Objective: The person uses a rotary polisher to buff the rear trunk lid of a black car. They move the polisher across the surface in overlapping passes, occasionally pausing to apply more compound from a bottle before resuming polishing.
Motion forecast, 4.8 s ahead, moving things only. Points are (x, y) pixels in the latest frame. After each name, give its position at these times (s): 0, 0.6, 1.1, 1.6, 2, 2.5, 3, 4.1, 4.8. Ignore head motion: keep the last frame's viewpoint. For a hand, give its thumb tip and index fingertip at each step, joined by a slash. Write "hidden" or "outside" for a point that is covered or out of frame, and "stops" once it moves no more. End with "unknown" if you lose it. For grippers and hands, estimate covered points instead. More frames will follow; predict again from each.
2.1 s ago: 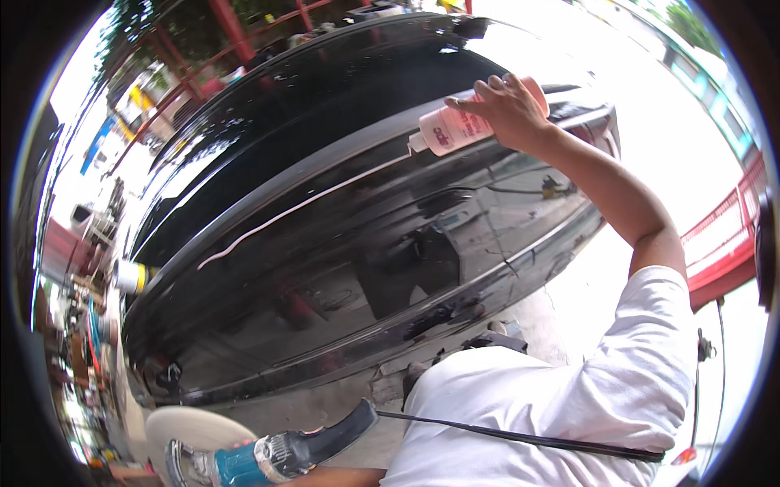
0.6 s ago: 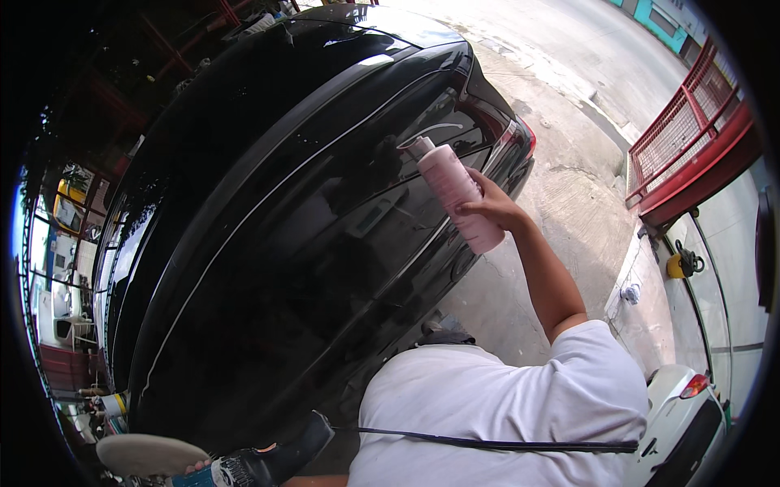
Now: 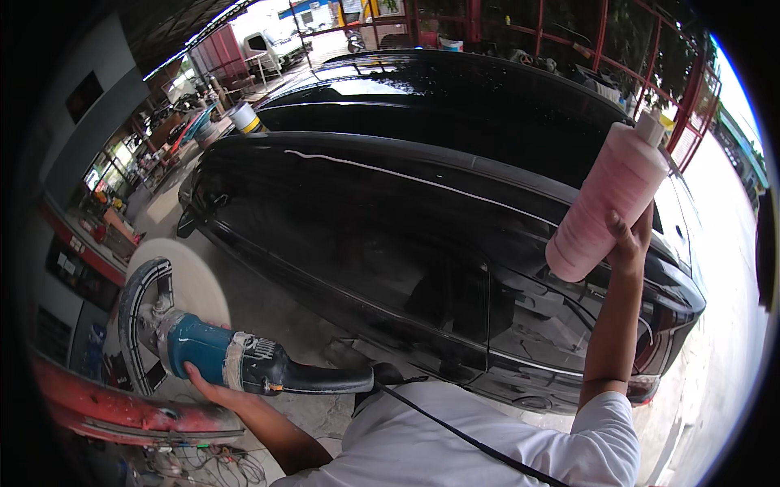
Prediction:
pink polishing compound bottle: (607, 201) (306, 86) (273, 103) stops
teal rotary polisher with round pad: (205, 349) (195, 337) (195, 325) (213, 294) (243, 251) (416, 270) (353, 208) (411, 309) (345, 275)
left hand: (183, 363)/(196, 331) (181, 347)/(187, 330) (184, 325)/(199, 320) (201, 294)/(214, 288) (235, 250)/(247, 241) (398, 279)/(408, 250) (344, 216)/(360, 211) (390, 329)/(410, 299) (316, 246)/(306, 248)
right hand: (610, 214)/(626, 164) (292, 84)/(318, 52) (266, 103)/(285, 79) (276, 101)/(298, 77) (265, 282)/(290, 265) (423, 356)/(444, 347) (360, 269)/(377, 275) (399, 373)/(408, 374) (353, 338)/(362, 342)

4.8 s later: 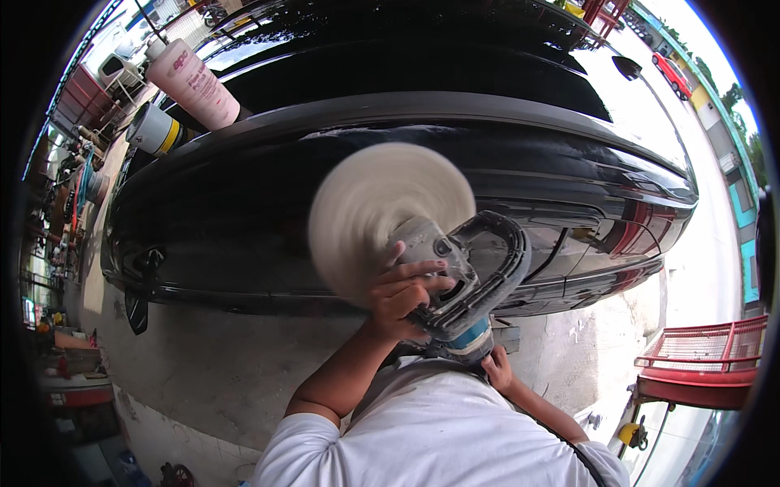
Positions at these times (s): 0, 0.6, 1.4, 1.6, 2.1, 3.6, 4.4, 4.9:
teal rotary polisher with round pad: (451, 302) (241, 249) (181, 207) (136, 218) (383, 166) (407, 280) (626, 259) (612, 269)
left hand: (449, 305)/(418, 311) (187, 232)/(186, 223) (150, 158)/(160, 158) (105, 200)/(115, 201) (292, 110)/(288, 118) (358, 261)/(351, 250) (649, 236)/(651, 227) (642, 243)/(645, 233)
right hand: (481, 358)/(471, 349) (332, 311)/(363, 293) (316, 333)/(294, 246) (227, 281)/(209, 223) (545, 250)/(542, 210) (468, 342)/(454, 324) (615, 331)/(584, 329) (599, 340)/(565, 328)

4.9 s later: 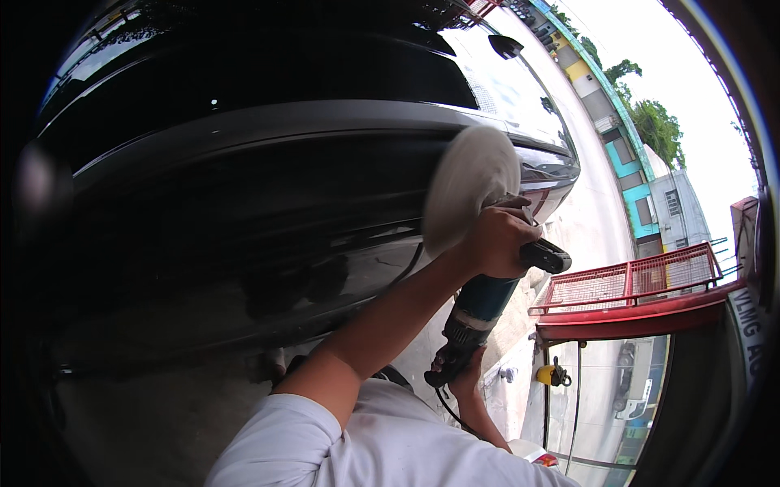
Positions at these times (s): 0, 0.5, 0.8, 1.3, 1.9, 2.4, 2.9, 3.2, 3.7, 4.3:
teal rotary polisher with round pad: (490, 280) (408, 325) (250, 369) (343, 334) (512, 260) (477, 285) (396, 327) (295, 365) (196, 369) (452, 293)
left hand: (526, 257)/(529, 247) (438, 315)/(413, 326) (192, 387)/(189, 387) (307, 335)/(293, 354) (541, 235)/(546, 228) (519, 259)/(518, 251) (433, 312)/(409, 318) (258, 377)/(240, 389) (134, 392)/(131, 373) (489, 275)/(475, 278)
right hand: (487, 346)/(446, 338) (416, 390)/(406, 373) (328, 424)/(327, 376) (380, 396)/(385, 365) (485, 328)/(465, 334) (444, 354)/(427, 357) (372, 394)/(373, 387) (325, 422)/(329, 398) (297, 415)/(299, 369) (416, 361)/(419, 361)

